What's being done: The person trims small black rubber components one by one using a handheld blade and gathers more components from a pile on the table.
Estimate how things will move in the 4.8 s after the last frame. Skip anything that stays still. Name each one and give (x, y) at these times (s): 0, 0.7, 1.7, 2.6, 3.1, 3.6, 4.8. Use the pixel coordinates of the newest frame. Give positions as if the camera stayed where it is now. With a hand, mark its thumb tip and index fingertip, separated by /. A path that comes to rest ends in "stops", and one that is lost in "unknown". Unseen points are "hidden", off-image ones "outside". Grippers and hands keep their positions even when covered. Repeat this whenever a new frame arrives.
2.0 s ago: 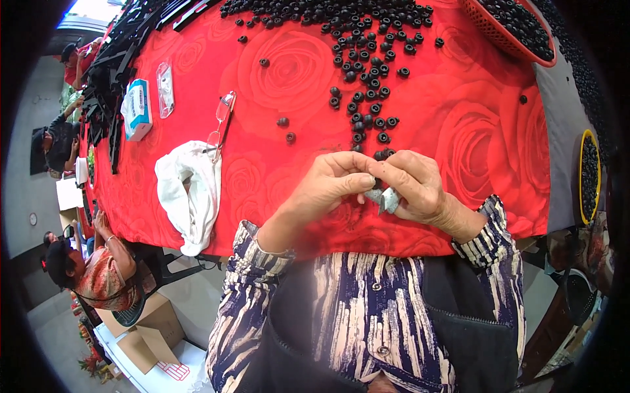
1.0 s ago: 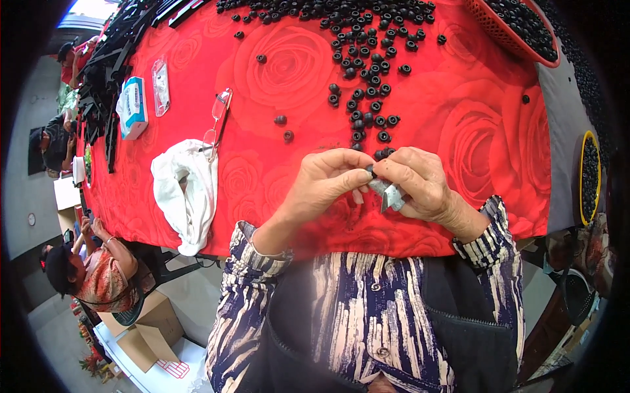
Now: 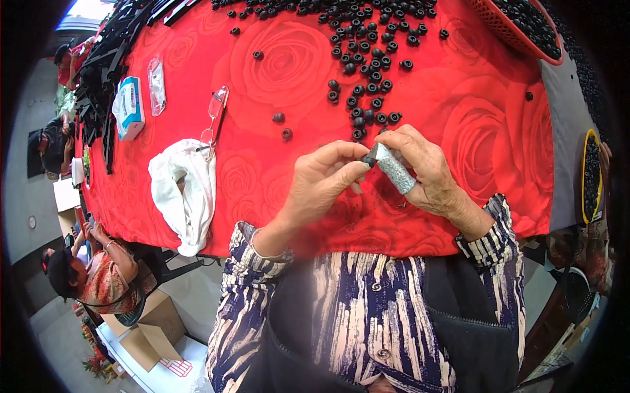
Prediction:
small blade with wrapped handle: (377, 151) (378, 163) (395, 186) (390, 143) (381, 164) (405, 169) (404, 195)
small black rubber component: (369, 161) (371, 175) (376, 171) (326, 137) (303, 123) stops
small black rubber component: (381, 152) (381, 152) (381, 152) (381, 152) (378, 151) (377, 171) (381, 184)
left hand: (361, 166)/(367, 152) (359, 169)/(374, 167) (364, 166)/(379, 162) (308, 131)/(306, 120) (351, 148)/(349, 136) (361, 162)/(374, 158) (372, 176)/(385, 173)
right hand: (386, 168)/(381, 139) (388, 174)/(379, 150) (384, 186)/(376, 155) (393, 146)/(387, 129) (389, 163)/(383, 146) (379, 183)/(375, 160) (378, 194)/(375, 171)

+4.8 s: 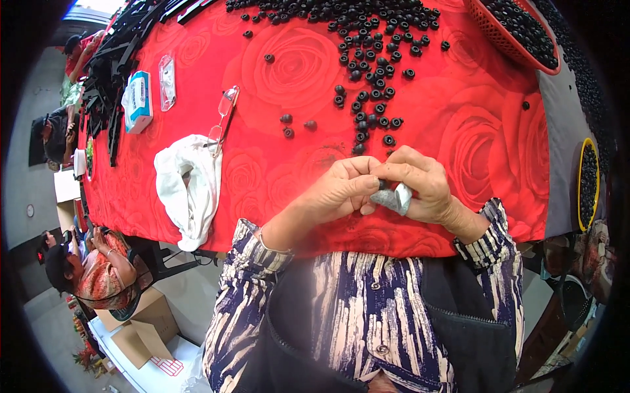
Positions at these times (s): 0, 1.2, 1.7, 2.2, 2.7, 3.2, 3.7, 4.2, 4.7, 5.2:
small blade with wrapped handle: (403, 195) (404, 180) (384, 151) (382, 156) (381, 160) (377, 190) (394, 189) (401, 204) (391, 147) (385, 152)
small black rubber component: (382, 184) (379, 167) (372, 163) (374, 165) (375, 171) (354, 150) (382, 176) (379, 175) (303, 126) (310, 130)
small black rubber component: (391, 153) (391, 153) (391, 153) (391, 153) (391, 153) (391, 153) (391, 153) (391, 153) (390, 160) (389, 166)
left hand: (373, 176)/(385, 174) (369, 165)/(379, 163) (363, 165)/(373, 156) (365, 165)/(374, 159) (362, 166)/(374, 165) (344, 148)/(358, 150) (371, 171)/(381, 177) (371, 172)/(381, 174) (308, 130)/(301, 125) (355, 153)/(350, 145)
right hand: (379, 193)/(376, 171) (386, 182)/(384, 154) (391, 165)/(385, 142) (391, 171)/(385, 147) (392, 173)/(381, 152) (388, 193)/(377, 176) (388, 191)/(379, 162) (387, 192)/(384, 171) (391, 153)/(394, 137) (389, 158)/(393, 141)

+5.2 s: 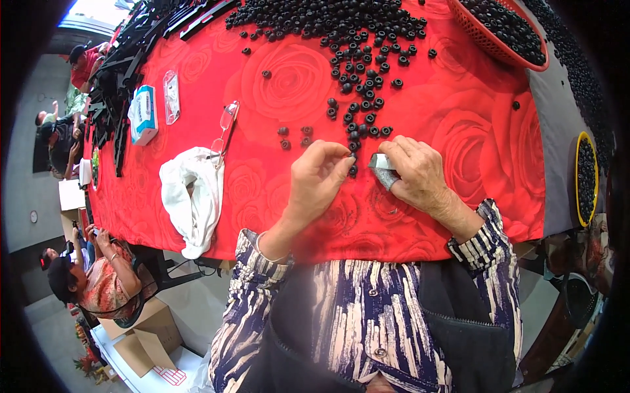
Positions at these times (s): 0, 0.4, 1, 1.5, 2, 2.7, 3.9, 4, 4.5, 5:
small blade with wrapped handle: (379, 161) (394, 193) (393, 197) (390, 203) (395, 202) (396, 179) (373, 165) (372, 165) (373, 168) (364, 193)
small black rubber component: (381, 173) (380, 178) (369, 178) (371, 189) (375, 180) (366, 168) (365, 174) (365, 174) (365, 175) (352, 164)
left hand: (350, 163)/(344, 155) (365, 171)/(367, 165) (358, 175)/(363, 161) (360, 187)/(369, 180) (366, 174)/(378, 175) (355, 171)/(366, 166) (354, 172)/(365, 168) (354, 172)/(365, 168) (354, 172)/(365, 170) (343, 165)/(356, 162)
right hand: (383, 166)/(386, 150) (377, 187)/(381, 161) (377, 189)/(374, 165) (379, 196)/(369, 172) (381, 191)/(377, 169) (376, 186)/(377, 159) (382, 182)/(372, 157) (381, 182)/(372, 157) (384, 186)/(372, 159) (379, 200)/(368, 182)

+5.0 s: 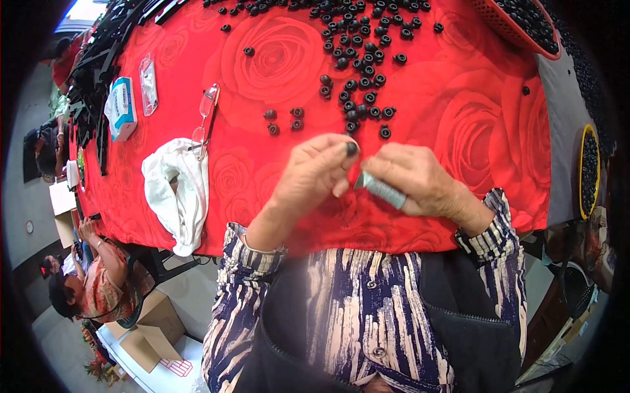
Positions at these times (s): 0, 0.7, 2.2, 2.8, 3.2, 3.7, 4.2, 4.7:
small blade with wrapped handle: (364, 180) (387, 187) (395, 172) (396, 159) (377, 149) (375, 154) (369, 169) (384, 174)
small black rubber component: (350, 149) (372, 166) (377, 168) (365, 164) (364, 161) (367, 163) (353, 149) (373, 167)
left hand: (340, 150)/(354, 146) (361, 160)/(370, 165) (365, 171)/(368, 156) (355, 163)/(367, 161) (350, 158)/(365, 154) (351, 159)/(365, 155) (341, 148)/(356, 145) (357, 160)/(372, 162)
right hand: (380, 187)/(368, 168) (382, 183)/(376, 158) (380, 183)/(376, 157) (381, 181)/(378, 141) (382, 165)/(375, 137) (381, 172)/(374, 144) (380, 178)/(372, 148) (379, 182)/(377, 156)

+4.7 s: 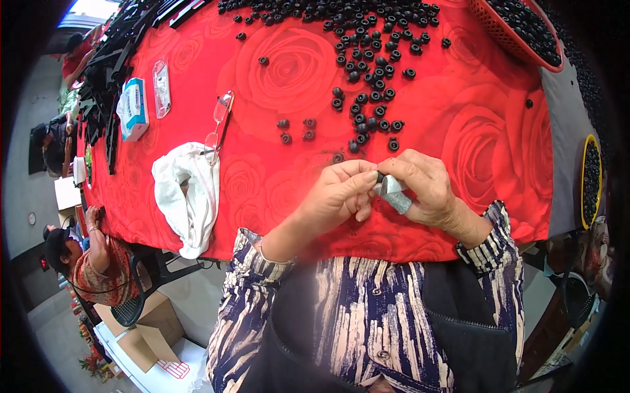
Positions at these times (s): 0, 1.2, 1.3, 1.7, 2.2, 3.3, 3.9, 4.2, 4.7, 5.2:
small blade with wrapped handle: (390, 185) (398, 173) (394, 189) (391, 200) (407, 192) (388, 157) (384, 159) stops
small black rubber component: (380, 178) (305, 130) (299, 127) stops
small black rubber component: (393, 144) (386, 159) (381, 174) (378, 186) (380, 179) (373, 167) stops
left hand: (364, 170)/(378, 172) (303, 131)/(297, 124) (334, 143)/(333, 137) (372, 180)/(374, 180) (373, 176)/(382, 178) (359, 166)/(375, 158) stops
right hand: (384, 192)/(384, 167) (385, 164)/(392, 149) (381, 176)/(387, 160) (381, 193)/(376, 172) (384, 191)/(384, 170) (390, 172)/(389, 148) (391, 174)/(388, 150) stops

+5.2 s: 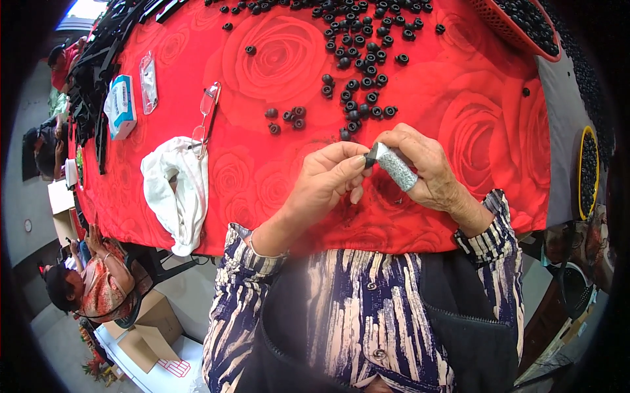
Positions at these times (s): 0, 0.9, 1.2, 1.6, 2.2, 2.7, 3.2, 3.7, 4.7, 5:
small blade with wrapped handle: (378, 151) (396, 161) (398, 160) (393, 185) (394, 184) (396, 207) (393, 200) (400, 186) (377, 159) (378, 166)
small black rubber component: (369, 160) (368, 159) (375, 163) (379, 175) (379, 178) (375, 168) (375, 170) (372, 165) (369, 171) (371, 177)
left hand: (353, 157)/(368, 152) (352, 157)/(364, 156) (369, 173)/(373, 156) (366, 165)/(378, 163) (365, 175)/(379, 174) (364, 166)/(378, 162) (361, 165)/(376, 165) (358, 159)/(372, 161) (357, 163)/(372, 166) (364, 167)/(372, 178)
right hand: (385, 167)/(381, 142) (384, 176)/(387, 149) (378, 175)/(382, 153) (379, 188)/(377, 167) (381, 193)/(374, 171) (389, 187)/(386, 165) (385, 188)/(384, 169) (382, 183)/(387, 165) (388, 175)/(379, 151) (391, 179)/(380, 157)

